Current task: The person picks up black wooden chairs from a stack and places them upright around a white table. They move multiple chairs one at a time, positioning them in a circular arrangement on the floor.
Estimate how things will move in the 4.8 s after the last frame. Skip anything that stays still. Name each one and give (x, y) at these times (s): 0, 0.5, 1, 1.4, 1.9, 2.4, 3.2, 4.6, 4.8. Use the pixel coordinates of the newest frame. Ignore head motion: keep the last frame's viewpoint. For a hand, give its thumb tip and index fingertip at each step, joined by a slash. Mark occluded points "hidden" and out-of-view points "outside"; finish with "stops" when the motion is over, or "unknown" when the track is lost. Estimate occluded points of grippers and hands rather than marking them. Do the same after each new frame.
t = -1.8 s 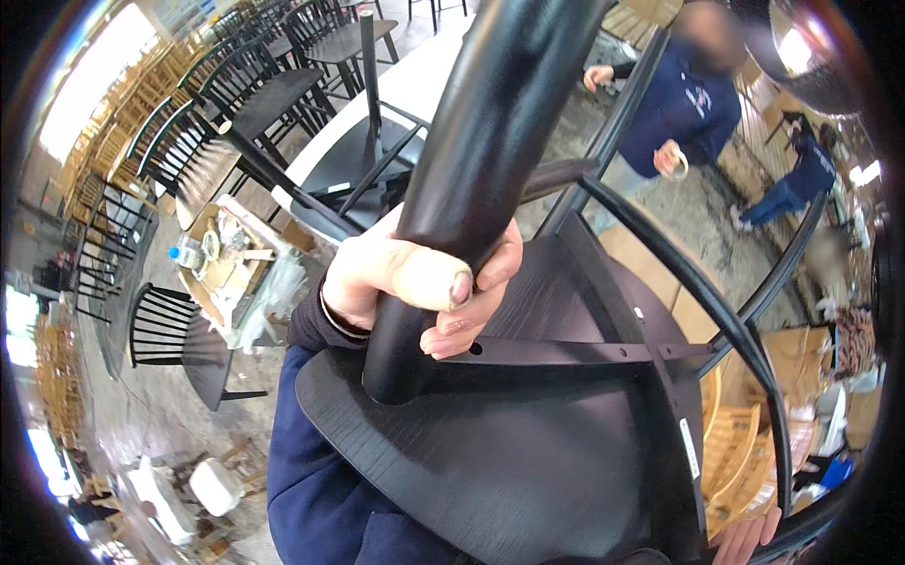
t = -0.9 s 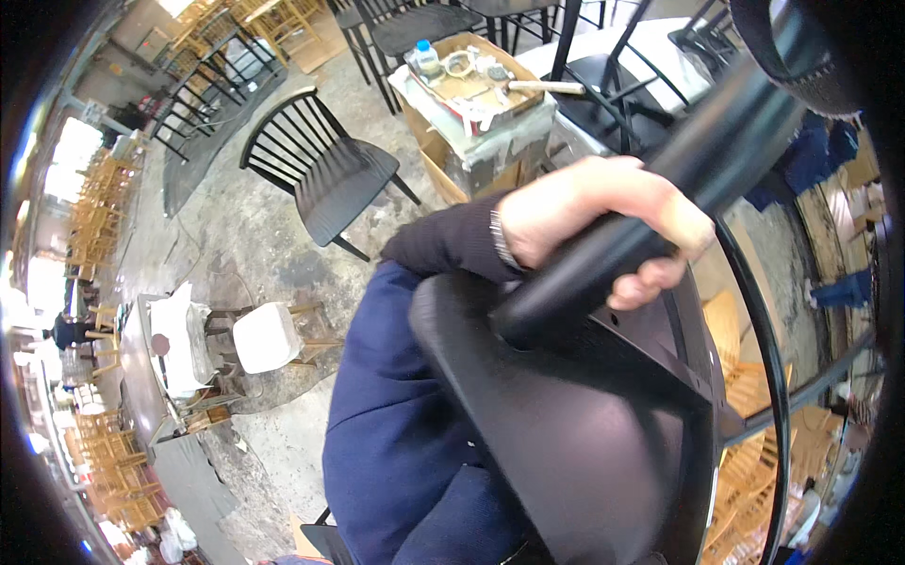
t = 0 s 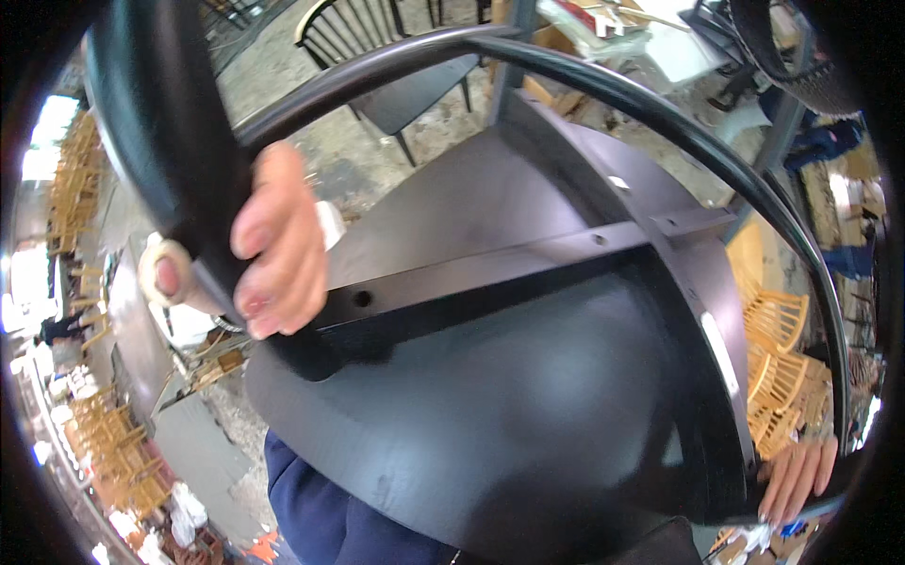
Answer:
black spindle-back wooden chair: (516, 339) (572, 322) (662, 277) (688, 236) (595, 202) (500, 209) (468, 173) stops
left hand: (158, 296)/(239, 229) (355, 238)/(374, 219) (402, 209)/(416, 201) (377, 254)/(388, 247) (383, 326)/(392, 315) (397, 275)/(402, 260) (499, 270)/(482, 269) (473, 223)/(460, 222) (472, 220)/(459, 217)

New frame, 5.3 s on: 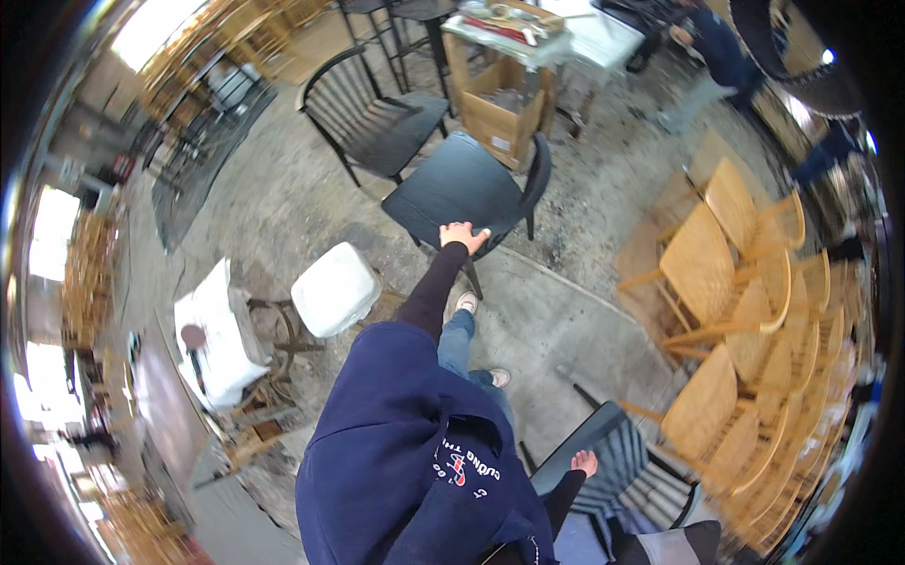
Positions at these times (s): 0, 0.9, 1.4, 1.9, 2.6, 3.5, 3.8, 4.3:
black spindle-back wooden chair: (455, 195) (455, 195) (455, 195) (455, 195) (455, 195) (476, 222) (466, 210) (435, 195)
black spindle-back wooden chair: (393, 131) (393, 131) (393, 131) (389, 133) (385, 130) (289, 176) (288, 169) (280, 157)
left hand: (488, 233)/(467, 229) (363, 255)/(360, 261) (318, 155)/(315, 158) (324, 87)/(316, 84) (308, 108)/(306, 108) (238, 228)/(240, 231) (233, 217)/(237, 218) (224, 199)/(227, 202)
right hand: (589, 451)/(588, 450) (548, 222)/(560, 237) (544, 224)/(548, 247) (482, 280)/(490, 298) (417, 166)/(423, 171) (498, 290)/(507, 299) (480, 278)/(487, 291) (404, 250)/(410, 261)

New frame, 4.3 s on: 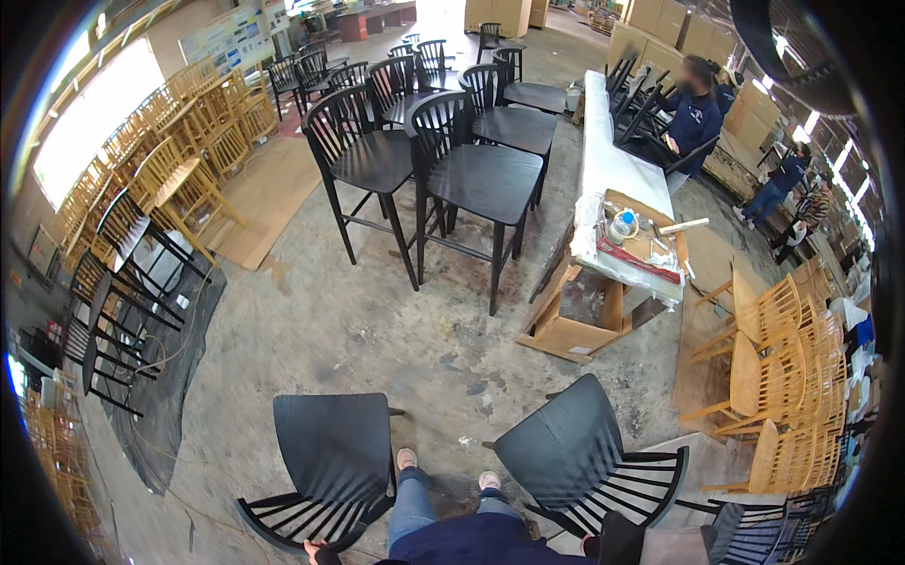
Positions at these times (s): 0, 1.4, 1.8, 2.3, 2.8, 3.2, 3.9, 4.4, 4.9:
black spindle-back wooden chair: (334, 449) (304, 385) (287, 333) (248, 244) (248, 177) (256, 133) (283, 103) (293, 89) (292, 95)
left hand: (301, 541)/(310, 544) (269, 418)/(273, 422) (256, 351)/(259, 352) (231, 256)/(234, 256) (228, 180)/(230, 180) (239, 140)/(239, 140) (268, 100)/(267, 100) (280, 85)/(280, 85) (278, 84)/(277, 84)
right hand: (609, 528)/(612, 531) (423, 366)/(427, 365) (424, 285)/(428, 281) (265, 132)/(262, 132) (284, 133)/(281, 137) (305, 110)/(304, 114) (327, 92)/(328, 96) (321, 73)/(322, 75) (296, 87)/(299, 87)

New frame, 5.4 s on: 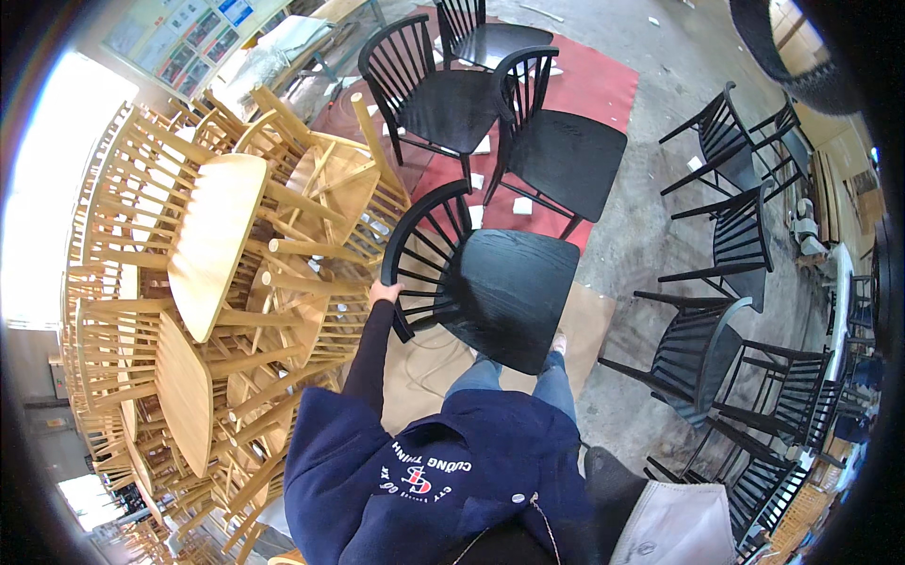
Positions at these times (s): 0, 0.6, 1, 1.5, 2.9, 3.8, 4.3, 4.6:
black spindle-back wooden chair: (506, 294) (490, 282) (455, 264) (504, 40) stops
black spindle-back wooden chair: (566, 160) (566, 160) (566, 160) (566, 160) (579, 129) (578, 136) (592, 109) (590, 80)
left hand: (404, 286)/(392, 284) (393, 288)/(387, 289) (347, 266)/(333, 256) (386, 240)/(370, 228) (519, 77)/(519, 88) (544, 41)/(535, 39) (546, 29)/(539, 27) (541, 41)/(531, 40)
right hand: (578, 428)/(576, 429) (644, 324)/(644, 322) (581, 366)/(583, 363) (621, 307)/(621, 307) (621, 182)/(621, 182) (618, 153)/(620, 163) (625, 141)/(629, 146) (630, 125)/(630, 124)

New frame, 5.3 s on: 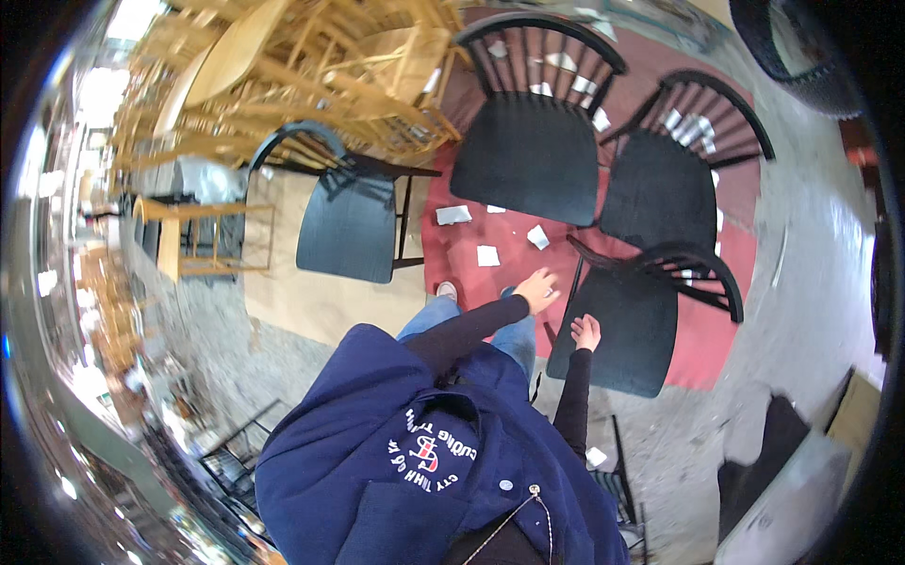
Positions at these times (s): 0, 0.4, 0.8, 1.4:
black spindle-back wooden chair: (348, 223) (348, 223) (263, 252) (249, 246)
left hand: (557, 292)/(555, 279) (371, 283)/(371, 282) (350, 374)/(352, 373) (397, 342)/(403, 343)
right hand: (583, 318)/(582, 316) (514, 292)/(516, 290) (353, 147)/(365, 131) (321, 139)/(327, 135)

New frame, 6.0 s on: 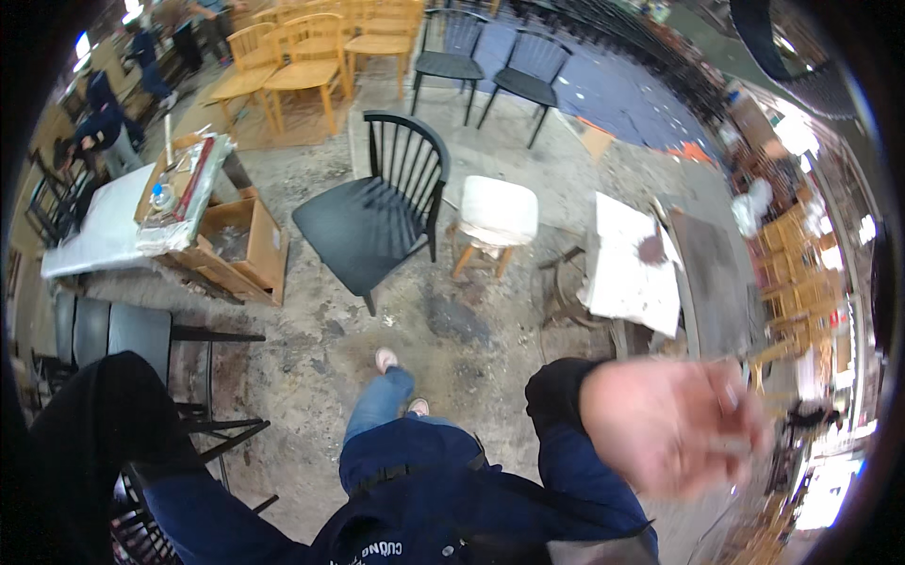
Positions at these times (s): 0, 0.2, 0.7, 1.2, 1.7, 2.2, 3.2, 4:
black spindle-back wooden chair: (365, 229) (365, 229) (365, 229) (360, 226) (356, 235) (369, 254) (329, 413) outside
left hand: outside/(597, 503) (402, 274)/(500, 116) (416, 33)/(436, 4) (483, 29)/(464, 7) (695, 210)/(675, 162) outside outside outside
right hand: (700, 493)/(729, 482) (566, 175)/(579, 158) (502, 175)/(502, 176) (435, 162)/(435, 166) (412, 162)/(414, 165) (373, 214)/(375, 208) (338, 346)/(335, 349) (351, 561)/(358, 564)

